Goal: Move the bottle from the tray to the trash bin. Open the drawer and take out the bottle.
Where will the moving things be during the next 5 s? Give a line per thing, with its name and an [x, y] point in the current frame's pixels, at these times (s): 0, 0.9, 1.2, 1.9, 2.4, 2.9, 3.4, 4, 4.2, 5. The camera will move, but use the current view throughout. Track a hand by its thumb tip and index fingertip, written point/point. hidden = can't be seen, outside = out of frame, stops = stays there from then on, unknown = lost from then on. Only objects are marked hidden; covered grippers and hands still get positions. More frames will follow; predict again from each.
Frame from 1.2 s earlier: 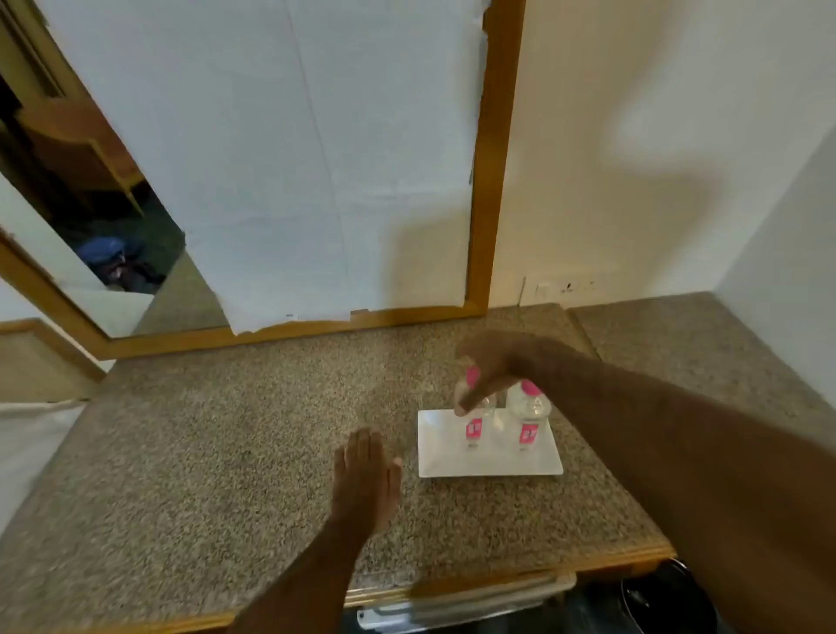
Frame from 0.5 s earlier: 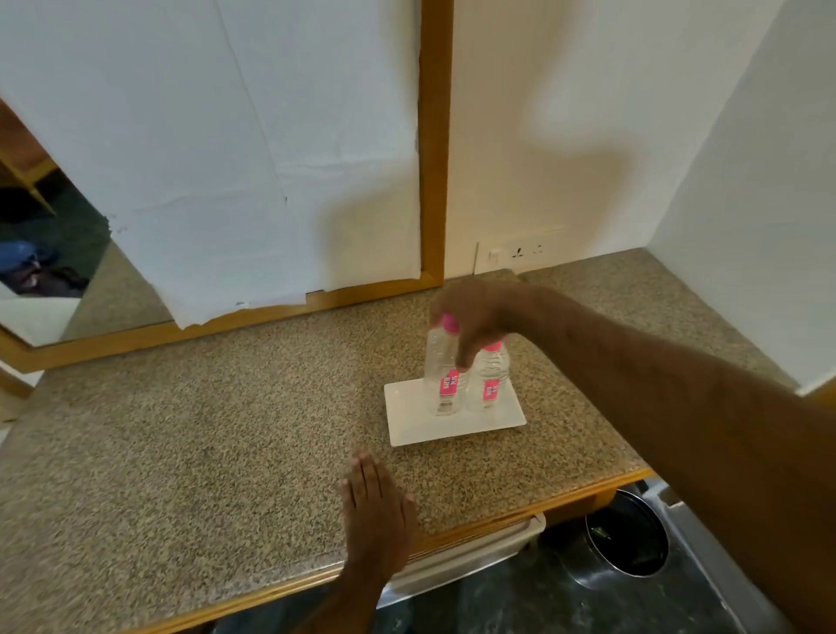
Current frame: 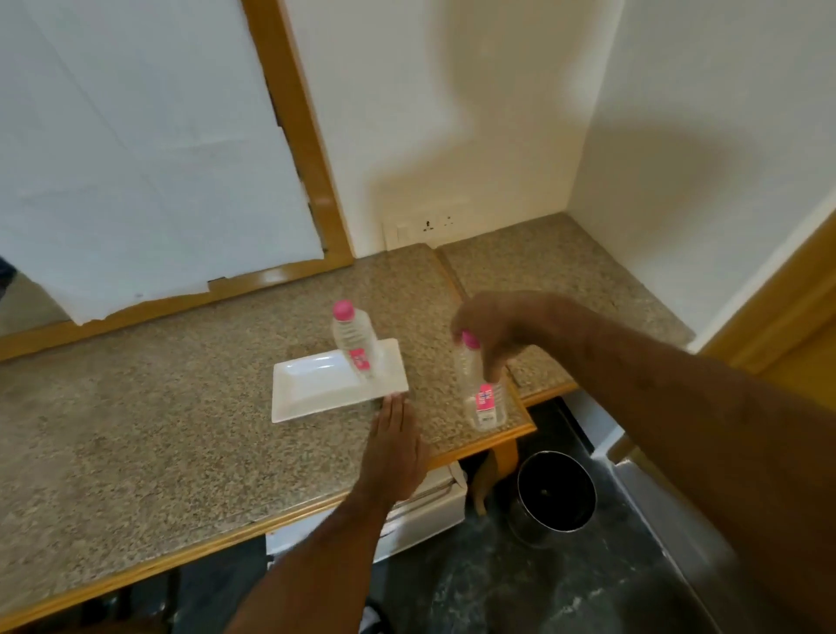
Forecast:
clear water bottle with pink cap: [479, 383] [557, 464] [537, 504] [546, 491] stops
white mini fridge door: [411, 520] [411, 520] [411, 520] [411, 520] [411, 520] [380, 526] [392, 537] [414, 596] [425, 608] [482, 612]
left hand: [419, 438]/[407, 403] [473, 389]/[458, 362] [467, 385]/[451, 363] [463, 387]/[449, 362] [369, 549]/[371, 516] [306, 570]/[301, 547] [314, 606]/[309, 581] [330, 620]/[330, 623] [350, 600]/[352, 611] [428, 557]/[441, 531]
right hand: [489, 382]/[460, 340] [573, 448]/[569, 441] [544, 494]/[541, 487] [507, 506]/[505, 493] [399, 539]/[401, 522] [357, 540]/[361, 521] [363, 573]/[363, 549] [390, 596]/[398, 597] [402, 594]/[414, 604] [425, 583]/[461, 574]

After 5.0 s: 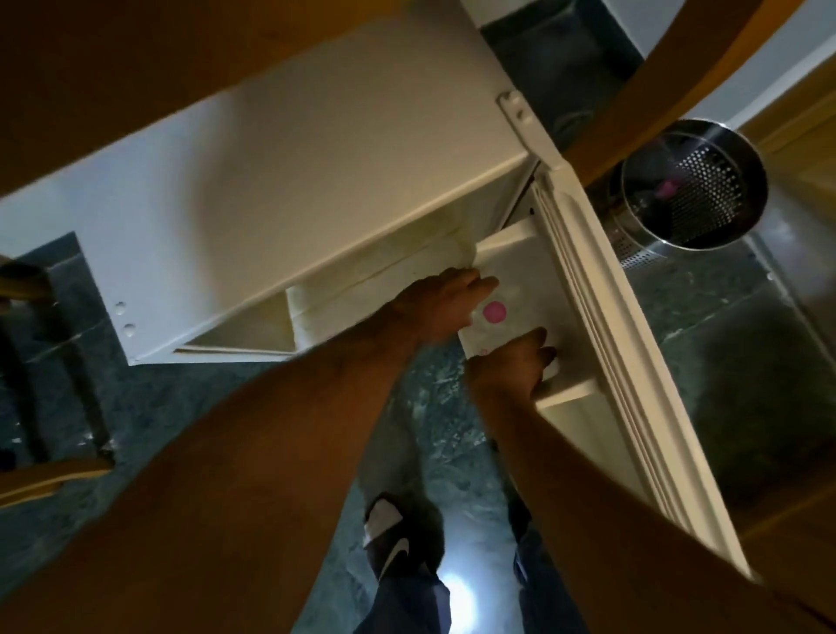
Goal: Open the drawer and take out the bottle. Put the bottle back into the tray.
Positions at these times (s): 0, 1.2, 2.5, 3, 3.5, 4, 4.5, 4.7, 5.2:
white mini fridge door: [607, 366] [607, 366] [437, 410] [327, 348] hidden hidden hidden hidden hidden
clear water bottle with pink cap: [494, 314] [429, 376] [190, 551] outside hidden hidden hidden hidden hidden
clear water bottle with pink cap: hidden [642, 309] [525, 381] [390, 375] hidden hidden hidden hidden hidden
left hand: [469, 322]/[489, 279] [423, 393]/[388, 349] [186, 547]/[148, 515] outside unknown
right hand: [471, 361]/[532, 338] [669, 355]/[605, 247] [520, 380]/[491, 334] [398, 409]/[354, 351] unknown

